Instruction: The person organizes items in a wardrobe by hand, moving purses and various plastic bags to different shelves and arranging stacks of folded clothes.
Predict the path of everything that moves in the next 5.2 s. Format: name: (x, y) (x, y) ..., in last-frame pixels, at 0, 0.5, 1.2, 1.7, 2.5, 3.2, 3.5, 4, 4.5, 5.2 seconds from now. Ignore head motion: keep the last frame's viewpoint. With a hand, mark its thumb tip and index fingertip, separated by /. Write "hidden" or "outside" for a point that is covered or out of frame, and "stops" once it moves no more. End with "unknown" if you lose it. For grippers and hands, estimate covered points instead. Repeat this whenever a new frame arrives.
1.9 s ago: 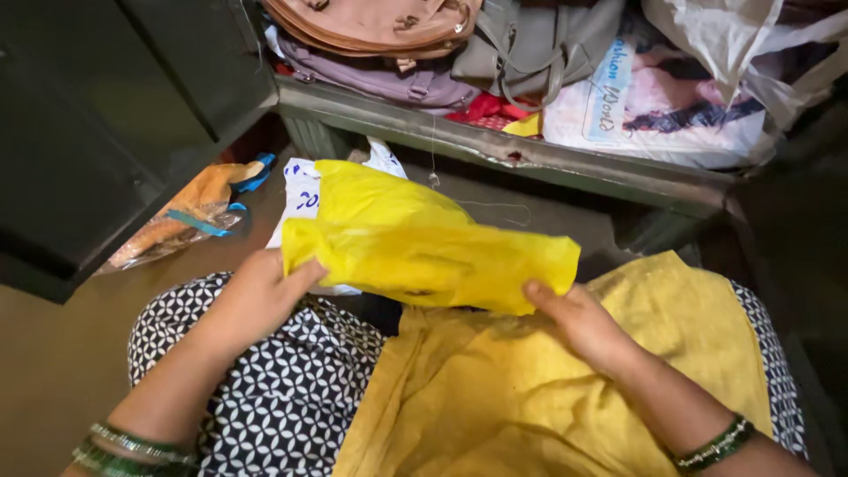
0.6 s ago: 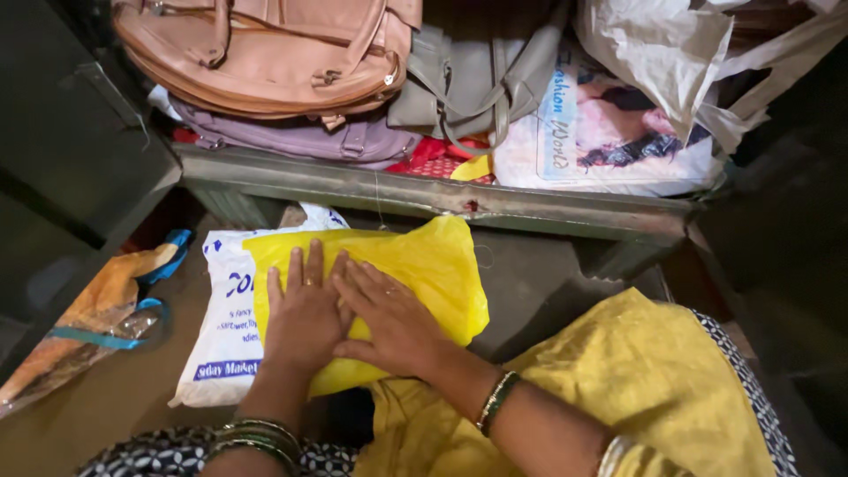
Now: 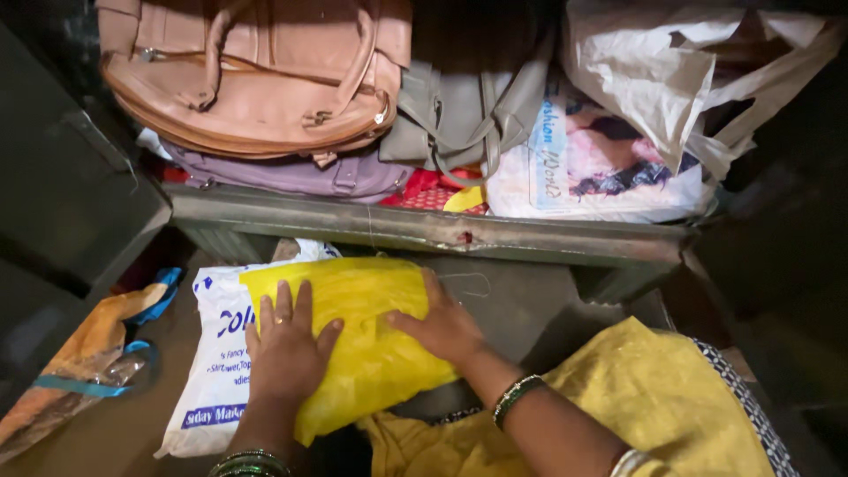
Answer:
yellow plastic bag: (355, 338) (351, 331) (321, 322) (320, 320) (283, 319) (287, 332) (293, 333) (326, 289) (256, 277) (271, 327)
left hand: (338, 324)/(303, 283) (309, 302)/(262, 304) (277, 279)/(256, 247) (282, 280)/(237, 270) (212, 279)/(173, 296) (282, 320)/(228, 285) (247, 320)/(201, 347) (242, 283)/(260, 276) (117, 307)/(98, 307) (226, 304)/(150, 280)
right hand: (390, 321)/(428, 270) (404, 311)/(418, 302) (305, 318)/(324, 254) (291, 283)/(315, 239) (356, 307)/(378, 297) (295, 396)/(295, 317) (316, 401)/(309, 313) (301, 327)/(282, 279) (338, 255)/(344, 233) (262, 341)/(280, 266)

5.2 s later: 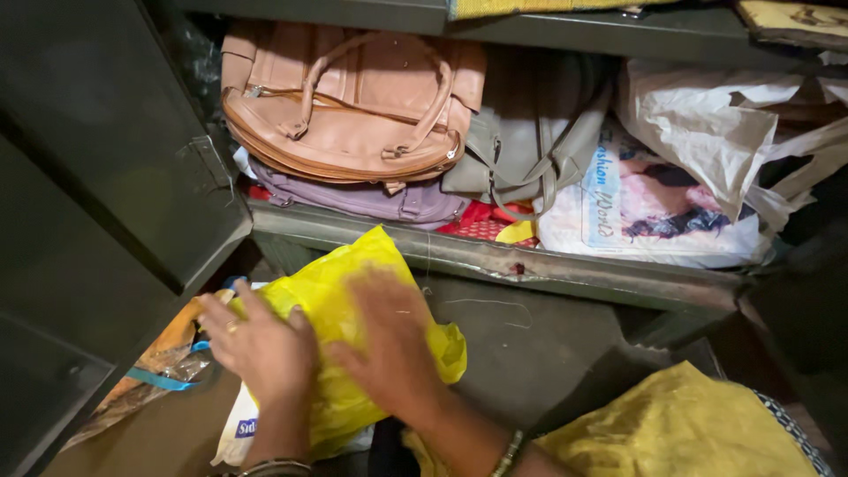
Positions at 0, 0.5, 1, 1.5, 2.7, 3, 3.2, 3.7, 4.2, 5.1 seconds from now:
yellow plastic bag: (338, 338) (347, 352) (354, 340) (345, 347) (385, 361) (393, 316) (405, 280) (420, 225) (434, 169) (549, 145)
left hand: (296, 314)/(236, 286) (323, 320)/(294, 295) (313, 316)/(285, 284) (308, 359)/(235, 392) (299, 338)/(352, 355) (293, 318)/(356, 309) (277, 275)/(355, 241) (332, 249)/(360, 243) (343, 179)/(371, 169) (504, 84)/(501, 71)
right hand: (335, 349)/(357, 282) (356, 331)/(377, 287) (402, 329)/(420, 315) (430, 358)/(430, 363) (382, 333)/(377, 322) (439, 273)/(422, 251) (486, 243)/(456, 214) (522, 211)/(500, 205) (539, 174)/(528, 158) (627, 145)/(615, 141)

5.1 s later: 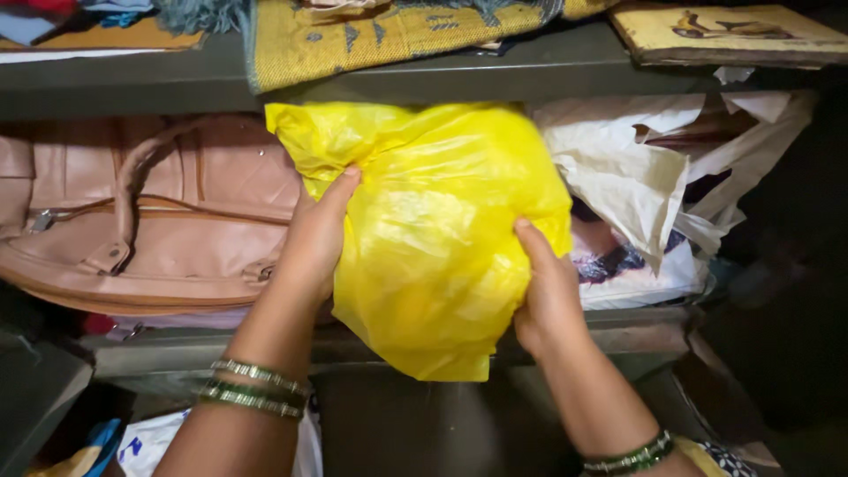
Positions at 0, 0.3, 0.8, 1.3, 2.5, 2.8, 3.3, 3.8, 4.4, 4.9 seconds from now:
yellow plastic bag: (431, 232) (430, 233) (426, 187) (439, 177) (411, 158) (395, 173) (452, 145) (409, 138) (427, 157) (427, 157)
peach leather handbag: (152, 219) (152, 219) (152, 219) (152, 219) (217, 205) (203, 216) (211, 211) (155, 203) (196, 209) (196, 209)
left hand: (352, 173)/(354, 149) (348, 148)/(351, 126) (339, 87)/(358, 108) (418, 181)/(393, 123) (365, 175)/(320, 136) (281, 248)/(202, 155) (268, 240)/(206, 173) (225, 223)/(163, 163) outside outside
right hand: (521, 221)/(511, 208) (513, 203)/(501, 187) (499, 123)/(486, 111) (491, 126)/(490, 121) (426, 76)/(431, 70) (429, 155)/(432, 160) (322, 215)/(344, 136) (311, 257)/(312, 176) outside outside

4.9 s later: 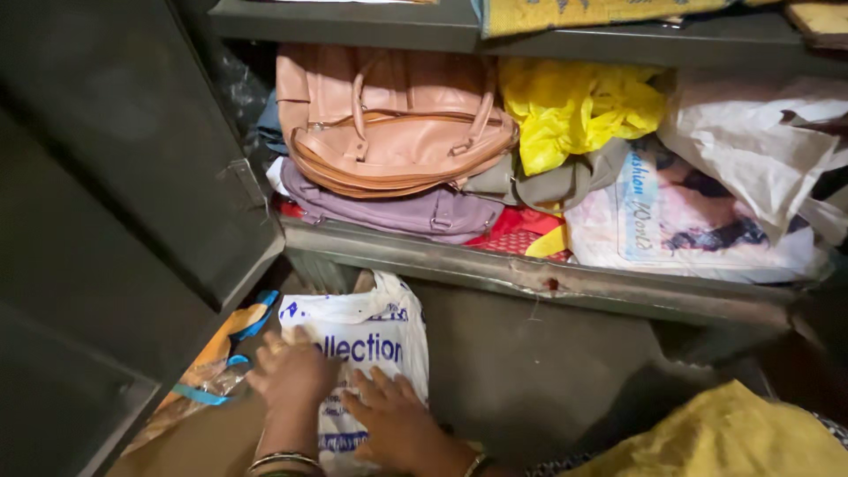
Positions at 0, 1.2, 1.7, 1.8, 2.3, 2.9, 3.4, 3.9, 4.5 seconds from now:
clear packet with peach and blue garment: (215, 371) (242, 339) (311, 328) (362, 345) (387, 397) (384, 403) (385, 400) (385, 344) (396, 338)
left hand: (340, 361)/(292, 329) (270, 356)/(241, 351) (291, 344)/(285, 338) (347, 349)/(340, 338) (436, 375)/(418, 357) (452, 405)/(449, 364) (425, 369)/(431, 363) (470, 384)/(476, 366) (460, 378)/(450, 345)

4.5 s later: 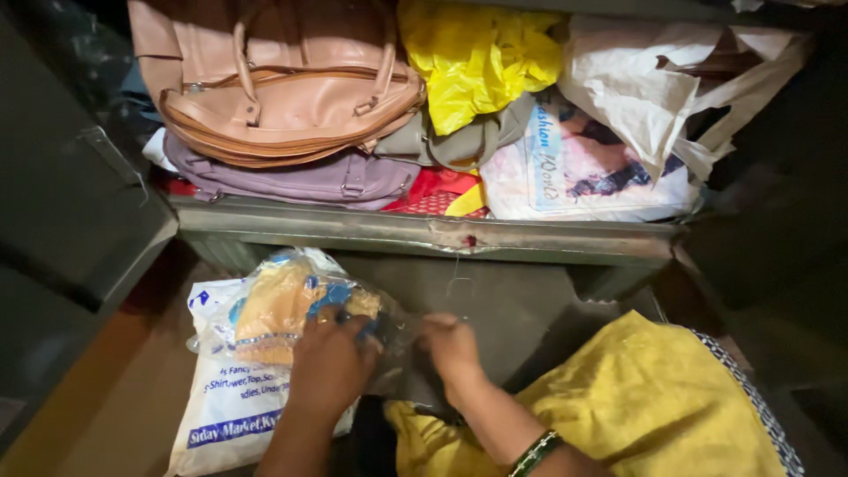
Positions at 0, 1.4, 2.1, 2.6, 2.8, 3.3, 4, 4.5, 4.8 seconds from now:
clear packet with peach and blue garment: (302, 315) (309, 284) (436, 85) (449, 57) (444, 47) (526, 75) (535, 76) (453, 41) (447, 37)
left hand: (378, 346)/(367, 316) (230, 310)/(262, 305) (374, 113)/(327, 80) (392, 63)/(352, 31) (376, 14)/outside (487, 99)/(459, 48) (475, 82)/(459, 33) (450, 48)/outside (428, 57)/(398, 31)
right hand: (418, 322)/(415, 313) (363, 281)/(348, 270) (522, 118)/(519, 101) (522, 80)/(523, 77) (513, 36)/(522, 33) (600, 74)/(602, 74) (606, 83)/(612, 75) (514, 16)/(518, 16) (503, 42)/(546, 18)

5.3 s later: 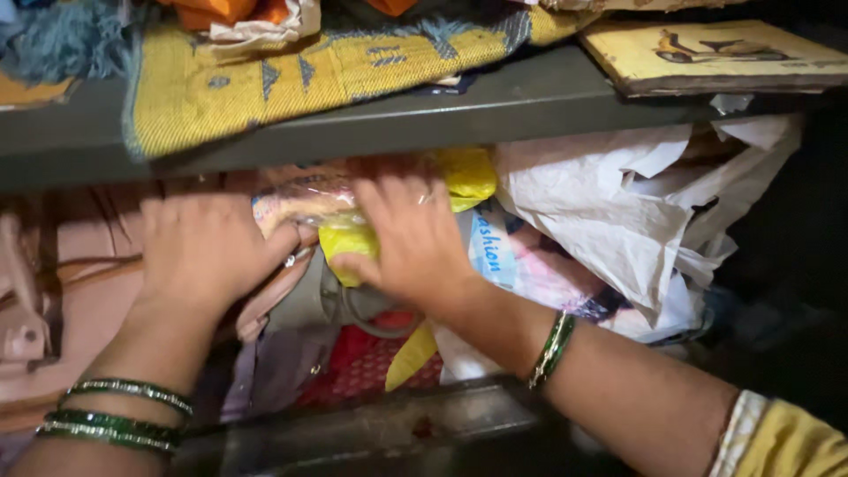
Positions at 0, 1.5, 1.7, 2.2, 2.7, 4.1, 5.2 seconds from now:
peach leather handbag: (106, 298) (81, 281) (85, 306) stops
left hand: (301, 233)/(237, 226) (292, 302)/(225, 224) outside/(202, 399) outside outside outside outside
right hand: (339, 248)/(351, 179) (392, 413)/(401, 317) (376, 446)/(394, 350) outside outside outside outside

